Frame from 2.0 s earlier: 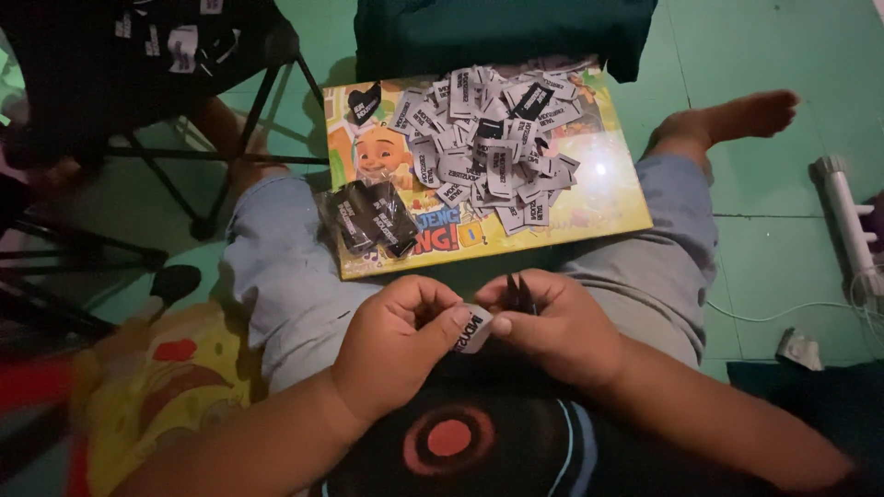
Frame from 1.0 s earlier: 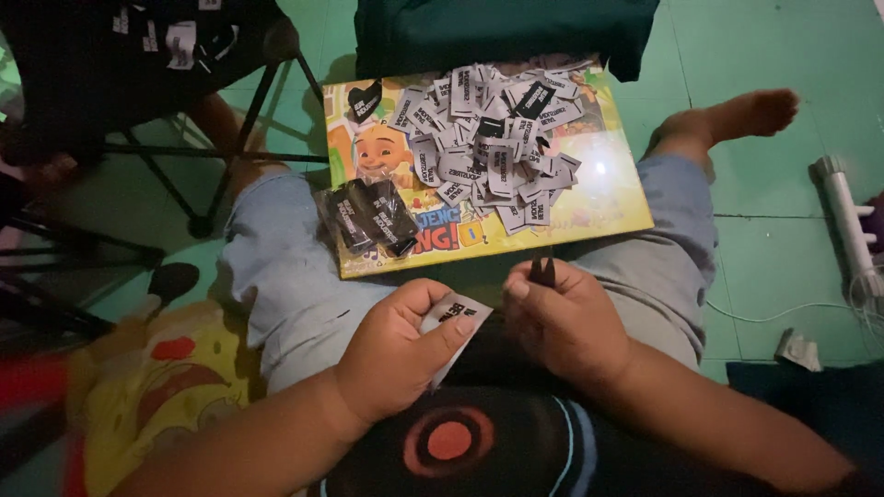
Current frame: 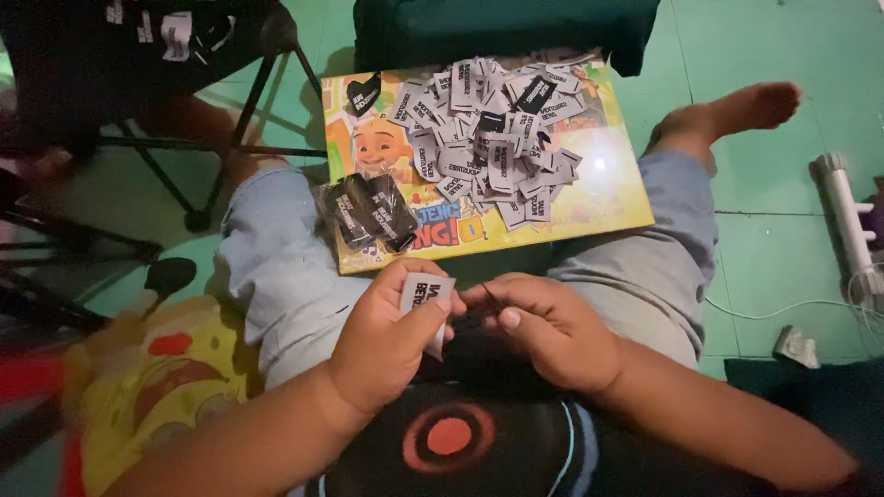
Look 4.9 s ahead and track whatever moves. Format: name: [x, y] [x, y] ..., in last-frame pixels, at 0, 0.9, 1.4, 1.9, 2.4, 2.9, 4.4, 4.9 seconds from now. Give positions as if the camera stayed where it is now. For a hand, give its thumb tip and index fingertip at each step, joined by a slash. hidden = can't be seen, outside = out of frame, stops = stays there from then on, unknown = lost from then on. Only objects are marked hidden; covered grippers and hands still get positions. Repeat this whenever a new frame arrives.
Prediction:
black thread snips: [493, 300] [473, 304] [473, 305] [492, 294] [487, 282] hidden [573, 236] [611, 241]
white printed fabric label: [428, 304] [427, 310] [428, 311] [425, 309] [446, 323] [512, 153] stops
white printed fabric label: hidden hidden hidden hidden hidden hidden [387, 264] [483, 344]
left hand: [445, 297]/[443, 283] [449, 289]/[455, 302] [450, 291]/[455, 306] [449, 289]/[454, 305] [453, 285]/[462, 290] [400, 290]/[391, 273] [381, 240]/[374, 228] [502, 355]/[481, 351]
right hand: [501, 314]/[463, 306] [477, 323]/[459, 309] [479, 325]/[458, 310] [493, 307]/[473, 291] [463, 301]/[467, 302] [541, 179]/[547, 195] [572, 242]/[558, 247] [590, 260]/[582, 270]

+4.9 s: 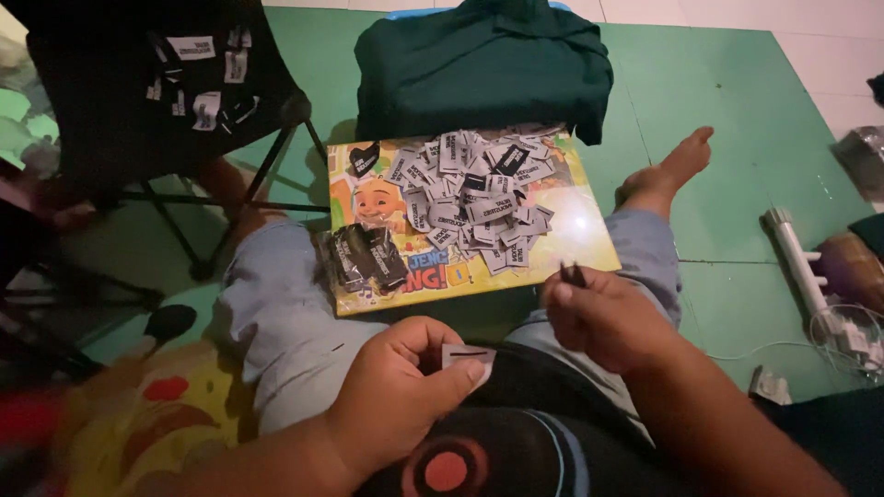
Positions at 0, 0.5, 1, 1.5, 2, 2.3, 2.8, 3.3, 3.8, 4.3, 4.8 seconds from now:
black thread snips: [572, 277] [499, 342] [525, 307] [532, 308] [539, 300] [543, 288] [540, 176] [576, 277] [589, 281] stops
white printed fabric label: [467, 364] [457, 361] [464, 330] [466, 329] [472, 330] [477, 314] [491, 198] [483, 185] stops
left hand: [481, 367]/[464, 366] [456, 345]/[451, 346] [431, 318]/[425, 316] [438, 318]/[455, 325] [401, 305]/[461, 315] [390, 306]/[471, 319] [473, 366]/[487, 362] [390, 317]/[388, 302] [386, 297]/[378, 281] [376, 299]/[373, 298] [374, 299]/[378, 293]
right hand: [555, 293]/[551, 302] [473, 377]/[472, 346] [495, 333]/[500, 324] [499, 337]/[504, 309] [510, 319]/[520, 315] [512, 305]/[524, 316] [515, 187]/[520, 191] [564, 285]/[559, 290] [590, 281]/[573, 283] stops

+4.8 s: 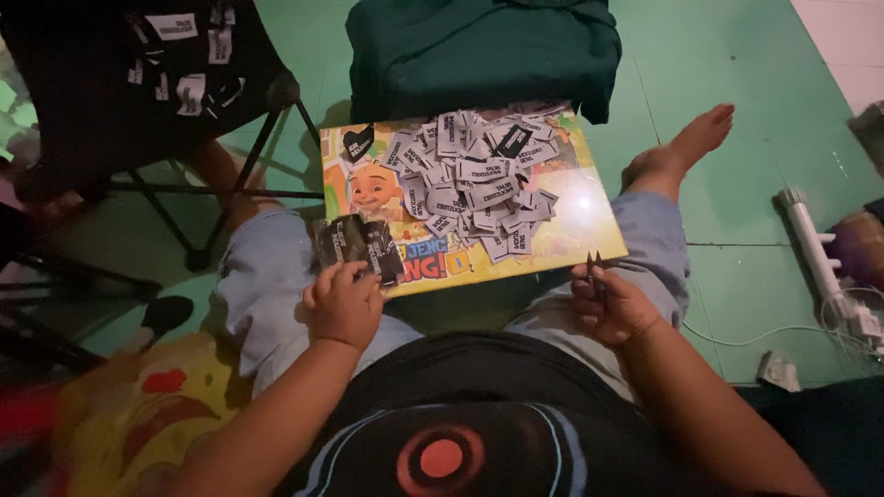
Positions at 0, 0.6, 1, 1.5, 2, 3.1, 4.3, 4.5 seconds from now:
black thread snips: [595, 269] [599, 267] [598, 266] [596, 269] [529, 348] [528, 328] [519, 337] [519, 335]
white printed fabric label: hidden hidden [362, 272] [367, 286] [469, 383] [462, 330] [465, 356] [454, 374]
left hand: [372, 290]/[376, 284] [376, 285]/[366, 284] [345, 275]/[339, 279] [339, 267]/[331, 265] [468, 362]/[443, 321] [437, 329]/[436, 332] [458, 357]/[455, 315] [474, 368]/[456, 374]
right hand: [596, 269]/[577, 270] [596, 269]/[589, 279] [597, 267]/[591, 281] [578, 276]/[587, 297] [509, 395]/[499, 363] [494, 356]/[485, 351] [485, 359]/[486, 360] [483, 355]/[479, 360]

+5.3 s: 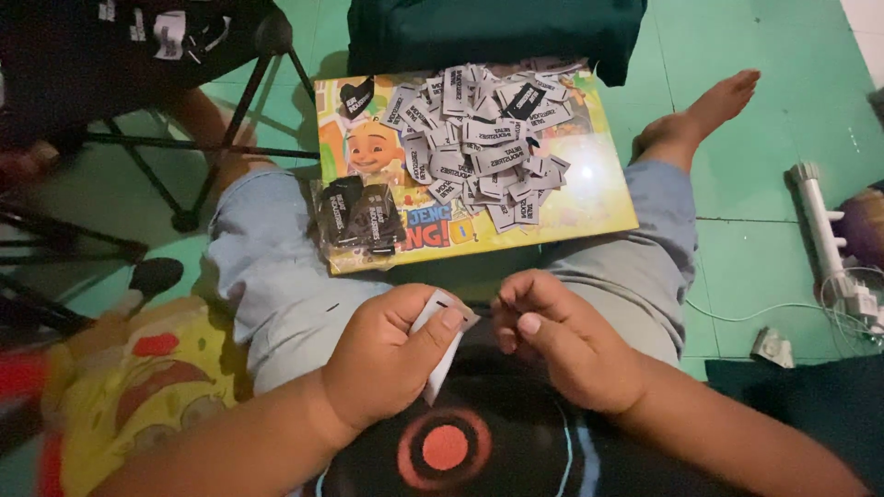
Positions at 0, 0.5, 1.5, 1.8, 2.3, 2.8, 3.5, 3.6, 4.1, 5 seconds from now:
black thread snips: [508, 309] [492, 323] [485, 323] [487, 330] [484, 333] [484, 332] [484, 327] [494, 315] [511, 321] [523, 301]
white printed fabric label: [442, 338] [451, 342] [455, 353] [460, 357] [461, 360] [461, 361] [461, 359] [463, 359] [455, 350] [473, 321]
left hand: [457, 314]/[470, 321] [469, 326]/[474, 341] [457, 317]/[469, 331] [465, 329]/[451, 358] [468, 332]/[449, 363] [467, 331]/[459, 360] [465, 329]/[453, 359] [464, 330]/[470, 342] [461, 320]/[469, 324] [444, 302]/[447, 296]
right hand: [519, 322]/[500, 315] [498, 343]/[488, 323] [499, 340]/[489, 321] [498, 346]/[486, 324] [493, 347]/[485, 325] [493, 347]/[484, 327] [496, 342]/[489, 323] [507, 328]/[504, 311] [489, 343]/[489, 332] [491, 325]/[496, 321]

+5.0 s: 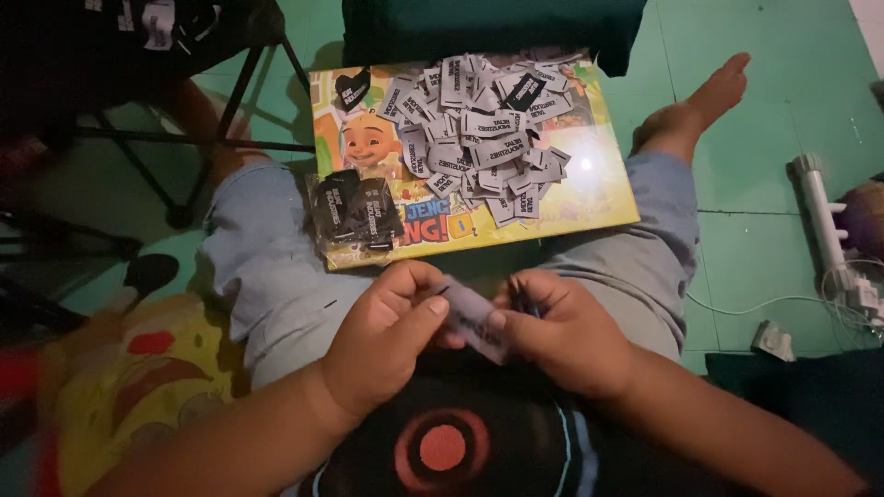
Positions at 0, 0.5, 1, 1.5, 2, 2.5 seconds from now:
black thread snips: [524, 298] [527, 296] [554, 282] [531, 226] [560, 157] [645, 261]
white printed fabric label: [472, 319] [465, 311] [472, 303] [474, 269] [489, 155] [489, 155]
left hand: [443, 300]/[446, 293] [420, 273]/[429, 280] [422, 277]/[427, 281] [425, 272]/[431, 278] [374, 283]/[369, 276] [371, 254]/[375, 243]
right hand: [491, 323]/[497, 319] [493, 327]/[498, 297] [515, 302]/[525, 294] [508, 246]/[509, 246] [541, 163]/[546, 169] [659, 258]/[634, 263]

